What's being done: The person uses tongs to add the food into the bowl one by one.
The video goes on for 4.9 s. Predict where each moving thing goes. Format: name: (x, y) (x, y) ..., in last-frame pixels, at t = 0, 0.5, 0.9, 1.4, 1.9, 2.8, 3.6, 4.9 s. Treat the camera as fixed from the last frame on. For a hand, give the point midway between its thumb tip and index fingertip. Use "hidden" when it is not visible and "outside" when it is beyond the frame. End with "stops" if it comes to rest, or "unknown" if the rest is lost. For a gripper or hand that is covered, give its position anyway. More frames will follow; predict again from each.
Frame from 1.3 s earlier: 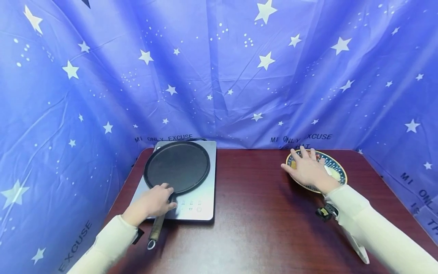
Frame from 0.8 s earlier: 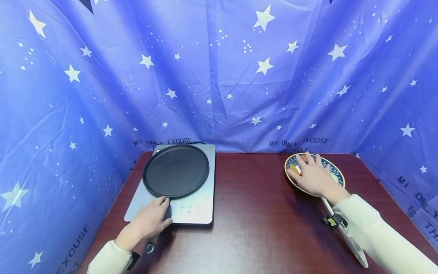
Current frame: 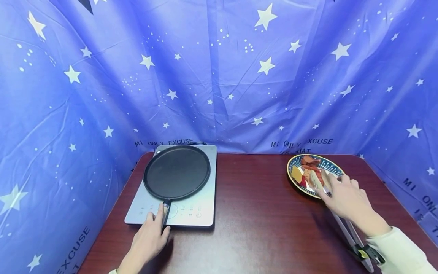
white kitchen tongs: (339, 216) (339, 216) (339, 216) (336, 205) (346, 204) (369, 202) (379, 212) (367, 200)
red sausage: (312, 167) (312, 167) (312, 167) (312, 167) (312, 167) (312, 167) (312, 167) (326, 174)
right hand: (327, 182) (348, 197) (350, 215) (353, 230) (361, 227) (374, 218) (379, 221) (366, 210)

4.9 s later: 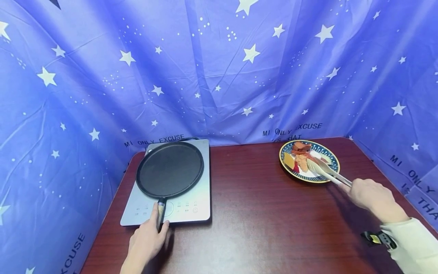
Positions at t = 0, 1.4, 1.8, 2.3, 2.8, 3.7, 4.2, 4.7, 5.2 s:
white kitchen tongs: (343, 180) (353, 193) (354, 194) (354, 193) (346, 192) (314, 192) (282, 188) (252, 187) (229, 184)
red sausage: (314, 159) (311, 155) (313, 155) (312, 153) (303, 152) (266, 156) (233, 157) (204, 161) (184, 161)
right hand: (355, 191) (360, 200) (361, 201) (362, 200) (356, 201) (325, 201) (294, 198) (264, 195) (240, 191)

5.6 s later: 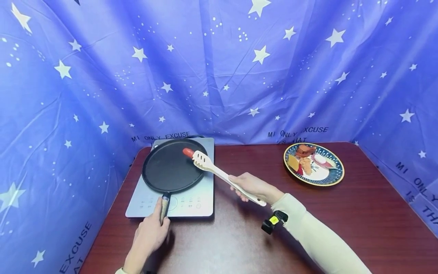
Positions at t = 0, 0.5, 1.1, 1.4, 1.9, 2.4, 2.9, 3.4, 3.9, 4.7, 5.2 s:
white kitchen tongs: (227, 178) (220, 178) (215, 177) (213, 177) (208, 176) (206, 176) (203, 175) (202, 173) (200, 172) (198, 169) (201, 170)
red sausage: (191, 155) (186, 159) (183, 162) (181, 162) (180, 162) (179, 160) (178, 159) (176, 158) stops
right hand: (236, 185) (229, 187) (227, 184) (224, 182) (221, 183) (217, 183) (214, 181) (212, 178) (210, 177) stops

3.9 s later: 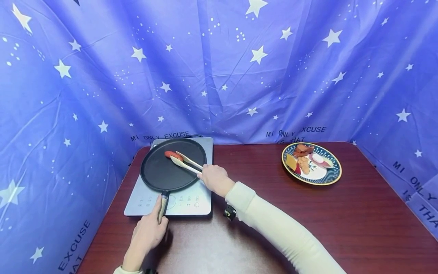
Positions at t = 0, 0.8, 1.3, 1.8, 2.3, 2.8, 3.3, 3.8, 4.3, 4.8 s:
white kitchen tongs: (198, 171) (196, 168) (200, 169) (222, 165) (254, 168) (276, 172) (295, 170) (309, 173) (312, 177) (316, 176)
right hand: (208, 176) (206, 173) (208, 172) (234, 173) (265, 176) (288, 182) (305, 180) (321, 182) (325, 184) (328, 186)

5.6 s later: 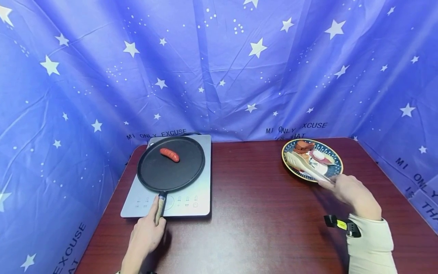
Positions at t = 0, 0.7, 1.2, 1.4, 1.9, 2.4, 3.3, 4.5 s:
white kitchen tongs: (320, 177) (324, 172) (327, 170) (325, 170) (325, 170) (327, 169) (309, 169) (273, 168)
yellow food slice: (290, 161) (293, 154) (296, 149) (294, 149) (296, 149) (297, 145) (278, 145) (241, 147)
right hand: (330, 187) (332, 181) (336, 181) (334, 181) (332, 178) (333, 178) (315, 177) (280, 177)

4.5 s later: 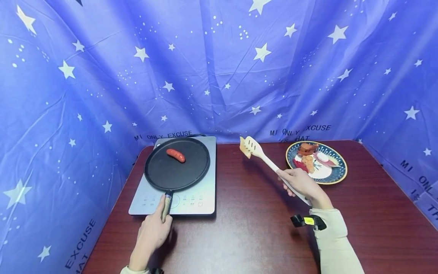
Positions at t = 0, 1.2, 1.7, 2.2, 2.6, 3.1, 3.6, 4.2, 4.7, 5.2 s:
white kitchen tongs: (277, 169) (240, 171) (231, 170) (224, 168) (221, 168) (218, 167) (215, 165) (214, 163) (213, 161) (208, 162)
yellow food slice: (245, 148) (208, 152) (200, 153) (195, 153) (193, 154) (191, 153) (188, 153) (187, 151) (187, 149) (182, 151)
right hand: (284, 177) (249, 180) (238, 179) (231, 178) (229, 177) (226, 175) (222, 172) (220, 169) (219, 167) (214, 169)

